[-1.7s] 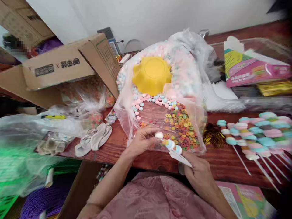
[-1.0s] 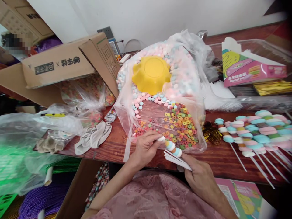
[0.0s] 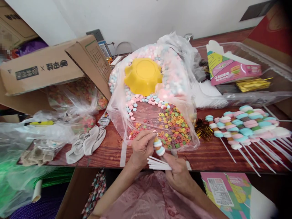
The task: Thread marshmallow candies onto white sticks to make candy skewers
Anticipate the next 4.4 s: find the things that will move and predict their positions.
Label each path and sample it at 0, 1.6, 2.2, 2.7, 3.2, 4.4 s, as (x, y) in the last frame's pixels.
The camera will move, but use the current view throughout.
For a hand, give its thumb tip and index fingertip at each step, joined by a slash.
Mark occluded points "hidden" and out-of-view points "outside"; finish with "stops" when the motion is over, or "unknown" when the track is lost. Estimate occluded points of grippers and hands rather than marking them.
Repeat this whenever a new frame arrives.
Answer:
bunch of white sticks: (161, 165) hidden hidden (214, 150) (225, 157) (199, 140)
white skewer stick: hidden hidden hidden (201, 138) (211, 139) hidden
left hand: (154, 137)/(159, 135) (151, 129)/(154, 130) (136, 111)/(136, 111) (144, 114)/(146, 109) (136, 116)/(138, 115) (135, 126)/(137, 123)

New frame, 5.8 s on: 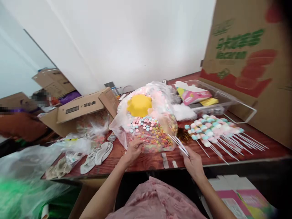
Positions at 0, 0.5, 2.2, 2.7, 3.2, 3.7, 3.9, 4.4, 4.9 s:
bunch of white sticks: (181, 147) (194, 149) (199, 149) (163, 143) (160, 147) (163, 151) (163, 152) (159, 153) (162, 150)
white skewer stick: hidden (183, 142) (185, 142) (155, 142) (154, 144) (155, 148) (155, 150) (153, 151) (154, 148)
pink marshmallow: hidden hidden (137, 130) (146, 134) (145, 136) (145, 140) (144, 140) (144, 142) (146, 139)
left hand: (142, 144)/(145, 145) (137, 130)/(138, 132) (140, 131)/(139, 130) (147, 136)/(148, 131) (146, 138)/(147, 134) (146, 142)/(147, 138) (145, 143)/(146, 139) (144, 143)/(147, 142) (147, 141)/(149, 139)
right hand: (183, 151)/(178, 149) (183, 150)/(186, 153) (182, 149)/(185, 151) (162, 148)/(158, 149) (160, 150)/(159, 154) (160, 155)/(161, 162) (160, 156)/(160, 162) (156, 156)/(158, 164) (156, 154)/(156, 159)

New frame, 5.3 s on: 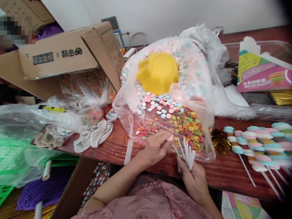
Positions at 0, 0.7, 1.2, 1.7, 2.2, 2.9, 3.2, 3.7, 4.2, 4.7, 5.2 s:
bunch of white sticks: (189, 157) (203, 147) (205, 153) (198, 153) (211, 157) (189, 154) (181, 155) (183, 157) (182, 159) (187, 158) (198, 160)
white skewer stick: (176, 151) (186, 141) (188, 147) (183, 147) (192, 149) (180, 148) (178, 149) (174, 151) (173, 152) (178, 152) (187, 151)
pink marshmallow: (170, 138) (185, 137) (187, 143) (182, 144) (191, 145) (178, 145) (175, 148) (172, 148) (172, 150) (176, 150) (185, 148)
left hand: (173, 142)/(175, 137) (161, 119)/(164, 111) (158, 119)/(158, 120) (147, 123)/(150, 123) (164, 127)/(167, 128) (170, 139)/(166, 133) (169, 141)/(168, 138) (165, 140)/(163, 132) (164, 142)/(162, 132) (170, 144)/(171, 128) (151, 112)/(151, 113)
right hand: (179, 159)/(176, 163) (184, 150)/(183, 155) (187, 156)/(185, 157) (185, 157)/(182, 160) (190, 158)/(187, 156) (188, 161)/(179, 154) (187, 163)/(179, 161) (180, 161)/(176, 163) (180, 163)/(174, 159) (182, 162)/(177, 157) (188, 161)/(184, 154)

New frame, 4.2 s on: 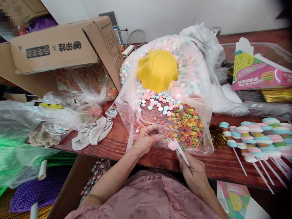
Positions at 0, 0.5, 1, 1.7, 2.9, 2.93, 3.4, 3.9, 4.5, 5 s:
bunch of white sticks: (182, 154) (187, 153) (197, 155) (202, 157) (187, 152) (187, 152) (183, 151) (183, 152) (184, 151) (195, 156)
white skewer stick: (174, 148) (178, 148) (187, 147) (188, 147) (176, 143) (176, 143) (175, 143) (174, 147) (174, 148) (183, 152)
pink marshmallow: (172, 145) (176, 145) (185, 144) (187, 145) (178, 145) (178, 145) (175, 145) (172, 143) (172, 143) (181, 149)
blue marshmallow: hidden hidden hidden hidden (167, 128) (167, 128) (169, 131) (166, 132) (166, 133) (177, 147)
left hand: (166, 138)/(164, 128) (172, 139)/(172, 125) (152, 109)/(152, 111) (165, 111)/(168, 112) (168, 133)/(168, 124) (168, 133)/(168, 124) (167, 135)/(171, 129) (165, 135)/(169, 132) (168, 139)/(170, 130) (180, 152)/(183, 145)
right hand: (180, 158)/(174, 154) (182, 157)/(177, 153) (187, 156)/(184, 150) (188, 156)/(185, 148) (186, 160)/(179, 155) (186, 160)/(179, 156) (184, 157)/(177, 156) (177, 156)/(174, 161) (175, 155)/(175, 163) (179, 158)/(180, 166)

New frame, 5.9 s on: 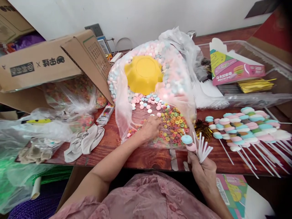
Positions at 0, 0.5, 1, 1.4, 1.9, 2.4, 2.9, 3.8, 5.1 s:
bunch of white sticks: (203, 151) (193, 152) (177, 153) (176, 152) (176, 154) (176, 153) (177, 152) (180, 151) (192, 156)
white skewer stick: (190, 146) (185, 147) (170, 148) (169, 147) (169, 149) (169, 149) (168, 150) (170, 146) (178, 147)
pink marshmallow: (191, 147) (186, 149) (172, 149) (171, 149) (172, 151) (172, 151) (171, 152) (172, 148) (180, 149)
blue marshmallow: (187, 139) (181, 142) (166, 143) (165, 143) (165, 145) (165, 145) (164, 146) (167, 143) (176, 143)
orange ring candy: hidden hidden hidden hidden hidden hidden (152, 135) (163, 138) (174, 140)
left hand: (160, 125)/(162, 126) (159, 135)/(163, 136) (158, 136)/(153, 134) (154, 138)/(157, 136) (153, 140)/(159, 143) (155, 141)/(160, 139) (153, 139)/(155, 136) (161, 139)/(164, 136) (152, 102)/(153, 102)
right hand: (188, 153)/(188, 161) (187, 155)/(183, 156) (177, 157)/(171, 158) (176, 157)/(174, 163) (176, 158)/(173, 162) (173, 156)/(174, 162) (171, 156)/(172, 162) (172, 153)/(174, 163) (177, 153)/(174, 148)

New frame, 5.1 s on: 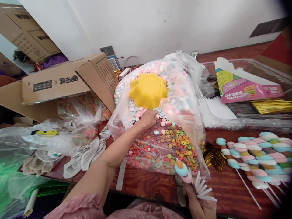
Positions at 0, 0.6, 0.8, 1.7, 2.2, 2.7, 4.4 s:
bunch of white sticks: (202, 189) (193, 182) (181, 183) (181, 185) (177, 179) (186, 189) hidden
white skewer stick: (185, 175) (180, 171) (171, 173) (169, 175) (169, 170) (175, 177) hidden
pink marshmallow: (187, 177) (182, 174) (174, 177) (172, 179) (172, 174) (179, 179) hidden
blue marshmallow: (182, 169) (176, 165) (167, 168) (164, 169) (166, 166) (171, 170) hidden
pale pink marshmallow: hidden (159, 146) (154, 155) (155, 159) (158, 156) (166, 162) hidden
orange ring candy: (180, 164) (173, 160) (163, 163) (160, 164) (162, 160) (168, 166) hidden
left hand: (156, 117)/(157, 117) (161, 150)/(160, 140) (156, 162)/(155, 150) (155, 163)/(157, 158) (156, 159)/(159, 153) (165, 165)/(166, 158) (158, 133)/(159, 135)
right hand: (184, 183)/(179, 174) (181, 184)/(178, 189) (177, 188)/(170, 185) (173, 190)/(172, 199) (176, 185)/(172, 191) (184, 190)/(177, 194) unknown

